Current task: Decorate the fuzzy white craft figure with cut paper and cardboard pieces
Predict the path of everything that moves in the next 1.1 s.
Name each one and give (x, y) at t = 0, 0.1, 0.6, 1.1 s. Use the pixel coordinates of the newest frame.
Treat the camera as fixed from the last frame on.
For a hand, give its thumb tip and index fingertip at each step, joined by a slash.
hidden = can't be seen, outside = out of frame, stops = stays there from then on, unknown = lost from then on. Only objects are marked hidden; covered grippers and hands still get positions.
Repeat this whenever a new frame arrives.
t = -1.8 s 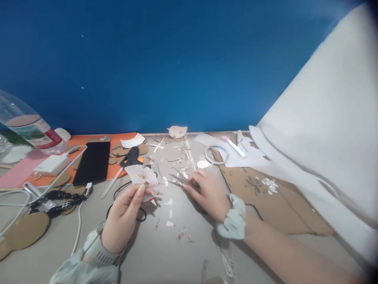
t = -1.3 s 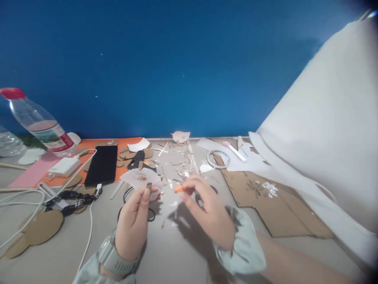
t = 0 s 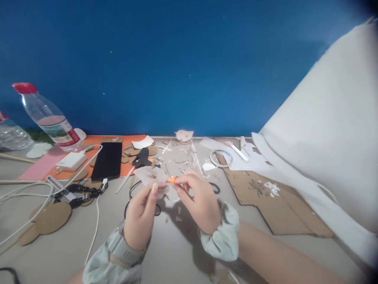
fuzzy white craft figure: (153, 178) (154, 179) (173, 188) (169, 185)
small orange paper and cardboard piece: (171, 180) (176, 181) (176, 200) (180, 182)
left hand: (157, 187)/(165, 188) (159, 187)/(166, 191) (170, 197)/(176, 206) (171, 197)/(176, 204)
right hand: (177, 184)/(173, 187) (182, 185)/(178, 187) (184, 202)/(177, 203) (188, 186)/(183, 187)

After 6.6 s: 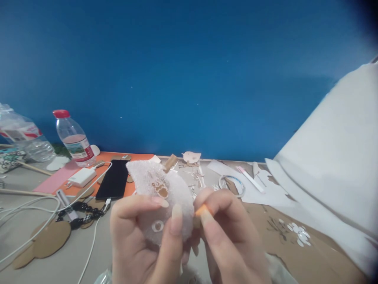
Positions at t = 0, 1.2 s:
fuzzy white craft figure: (162, 199) (181, 197)
left hand: (182, 205)/(158, 207) (182, 196)/(174, 197)

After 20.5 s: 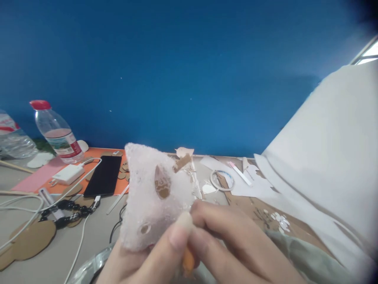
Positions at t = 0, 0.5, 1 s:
right hand: (183, 226)/(191, 258) (186, 219)/(197, 258) (199, 228)/(199, 263)

